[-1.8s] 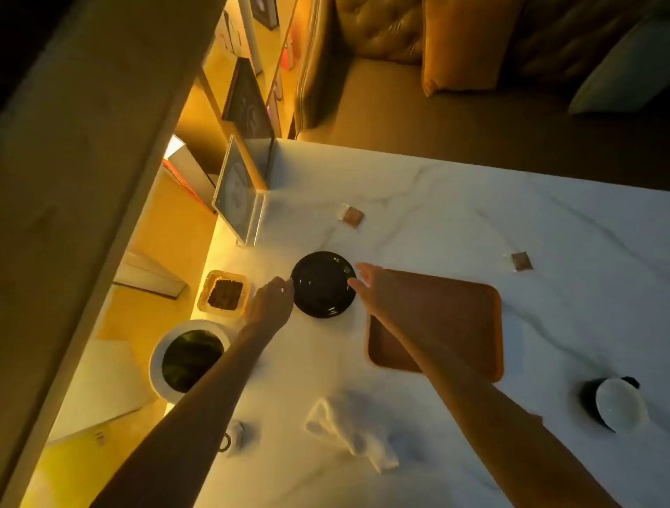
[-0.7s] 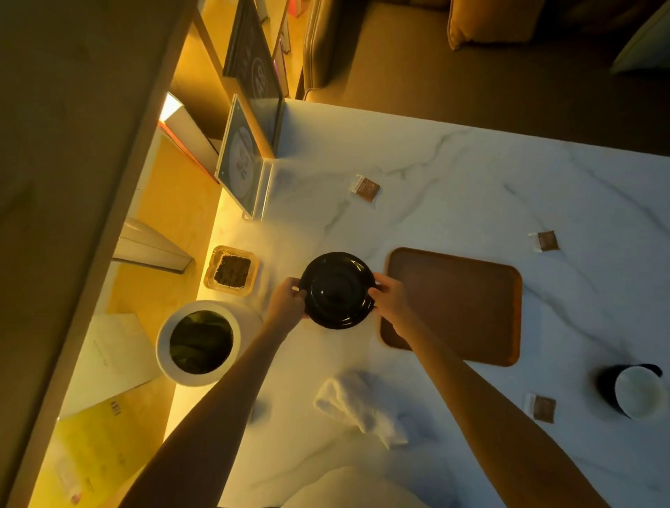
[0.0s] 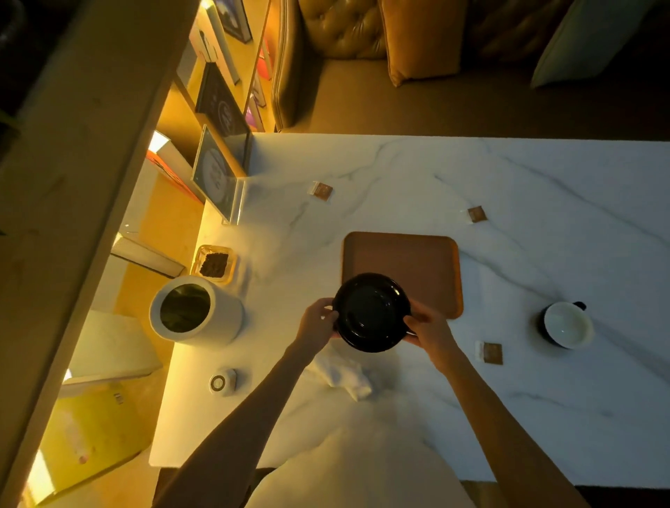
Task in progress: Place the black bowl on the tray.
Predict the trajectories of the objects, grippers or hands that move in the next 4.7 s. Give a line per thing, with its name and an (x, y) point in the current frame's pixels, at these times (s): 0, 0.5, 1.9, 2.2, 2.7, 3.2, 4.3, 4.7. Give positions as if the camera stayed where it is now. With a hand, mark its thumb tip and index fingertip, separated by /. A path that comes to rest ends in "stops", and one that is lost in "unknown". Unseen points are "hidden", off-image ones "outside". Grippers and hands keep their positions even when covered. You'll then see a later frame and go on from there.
black shallow bowl: (372, 312) (391, 310) (377, 276) stops
left hand: (336, 313)/(339, 304) (357, 311)/(360, 302) (348, 279)/(344, 273) (347, 279)/(343, 275) (347, 279)/(343, 276) (346, 278)/(344, 275) (344, 291)/(344, 289) (341, 314)/(344, 312)
right hand: (402, 320)/(397, 301) (423, 316)/(417, 297) (404, 278)/(404, 271) (404, 277)/(404, 274) (405, 279)/(406, 276) (404, 278)/(405, 275) (408, 287)/(408, 287) (429, 318)/(429, 313)

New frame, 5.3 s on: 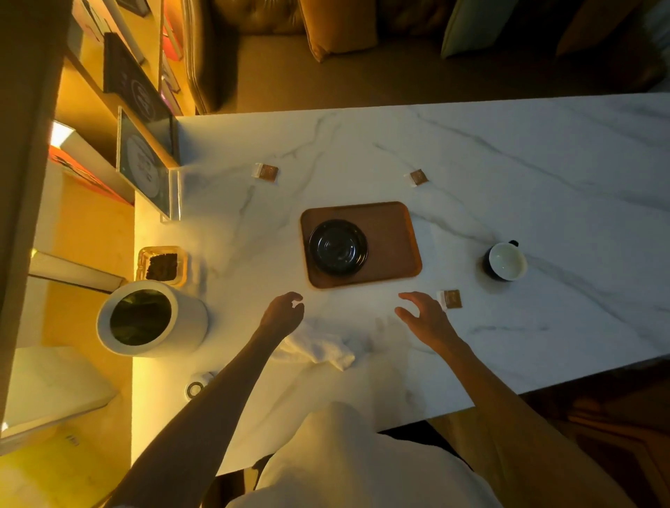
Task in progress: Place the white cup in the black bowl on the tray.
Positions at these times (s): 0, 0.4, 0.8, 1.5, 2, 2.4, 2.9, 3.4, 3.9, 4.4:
cup with white interior and black handle: (506, 262) (506, 262) (506, 262) (506, 262) (507, 262) (507, 264) (469, 270) (411, 299) (384, 309) (365, 281)
left hand: (299, 302)/(301, 299) (318, 305)/(314, 302) (429, 285)/(421, 284) (489, 270)/(474, 261) (501, 273)/(479, 254) (501, 272)/(490, 270) (470, 276)/(454, 268) (411, 312)/(392, 304) (386, 319)/(366, 310) (363, 293)/(347, 283)
right hand: (398, 306)/(400, 295) (426, 310)/(426, 298) (531, 301)/(526, 294) (533, 273)/(531, 268) (524, 276)/(526, 261) (519, 279)/(519, 258) (493, 281)/(486, 254) (434, 304)/(424, 284) (403, 320)/(398, 295) (379, 288)/(376, 267)

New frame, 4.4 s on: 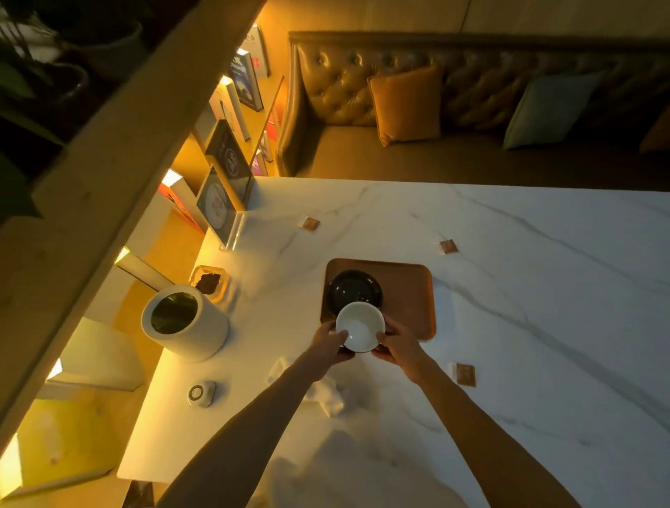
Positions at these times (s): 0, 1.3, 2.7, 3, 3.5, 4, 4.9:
cup with white interior and black handle: (360, 326) (354, 296) (354, 291) stops
left hand: (352, 333)/(342, 323) (344, 299)/(337, 296) (343, 294)/(336, 289) (342, 294)/(336, 291) (344, 293)/(338, 291) (313, 295)/(315, 306) (282, 295)/(275, 295)
right hand: (371, 335)/(373, 315) (366, 301)/(370, 288) (367, 293)/(370, 285) (367, 294)/(370, 285) (367, 293)/(370, 287) (389, 302)/(386, 301) (390, 308)/(400, 296)

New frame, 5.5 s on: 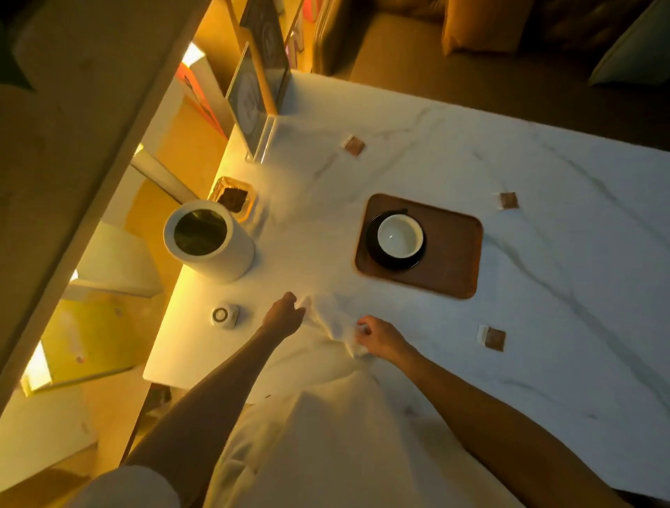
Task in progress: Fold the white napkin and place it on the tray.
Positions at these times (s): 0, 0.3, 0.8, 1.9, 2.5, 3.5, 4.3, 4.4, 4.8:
white cloth napkin: (333, 319) (329, 320) (355, 282) hidden outside outside outside outside outside
left hand: (303, 308)/(293, 304) (315, 319)/(306, 320) (352, 267)/(350, 257) unknown
right hand: (355, 335)/(360, 327) (338, 326)/(346, 326) (371, 294)/(379, 265) unknown

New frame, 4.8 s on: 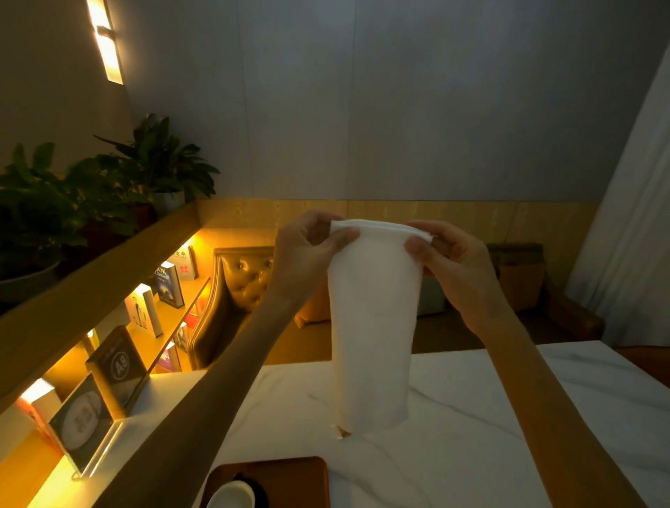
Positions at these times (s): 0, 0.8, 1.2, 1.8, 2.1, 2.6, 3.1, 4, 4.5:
white cloth napkin: (374, 319) (330, 353) (334, 363) (385, 323) (390, 312) (409, 317) (396, 323) (393, 331) (392, 321)
left hand: (355, 227)/(346, 215) (295, 285)/(315, 292) (315, 343)/(321, 330) (339, 294)/(358, 288) (342, 266)/(358, 256) (354, 282)/(399, 298) (372, 318)/(380, 303) (348, 325)/(363, 302) (341, 317)/(361, 314)
right hand: (411, 242)/(410, 224) (343, 316)/(338, 310) (358, 349)/(349, 322) (421, 286)/(411, 265) (436, 275)/(425, 252) (444, 274)/(441, 252) (436, 299)/(408, 306) (430, 330)/(418, 303) (429, 312)/(420, 291)

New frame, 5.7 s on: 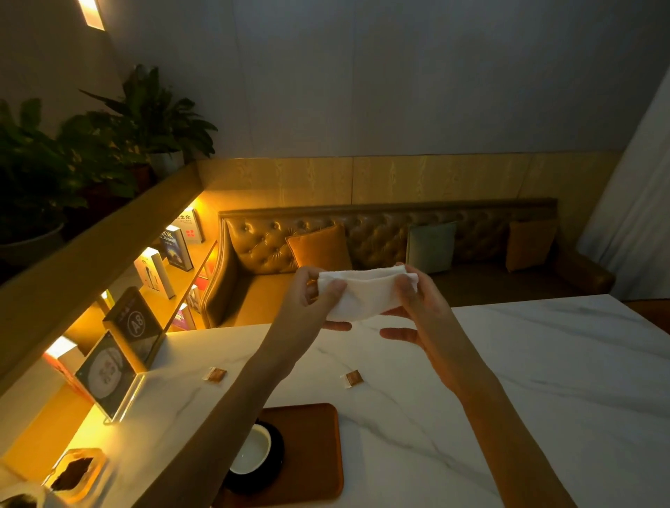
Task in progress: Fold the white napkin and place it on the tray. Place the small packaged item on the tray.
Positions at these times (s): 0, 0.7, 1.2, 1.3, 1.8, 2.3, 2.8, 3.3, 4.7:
white cloth napkin: (365, 293) (363, 319) (328, 392) (323, 411) (308, 445) (308, 466) (311, 478) stops
left hand: (340, 281)/(333, 272) (335, 295)/(343, 296) (302, 376)/(309, 362) (297, 395)/(304, 384) (283, 443)/(286, 439) outside/(291, 479) (287, 503)/(291, 486) outside/(300, 469) (351, 436)/(346, 405)
right hand: (398, 283)/(394, 263) (389, 298)/(386, 296) (343, 379)/(340, 376) (337, 395)/(331, 391) (321, 447)/(316, 436) (320, 478)/(322, 470) outside/(324, 479) outside/(321, 479) (402, 438)/(414, 404)

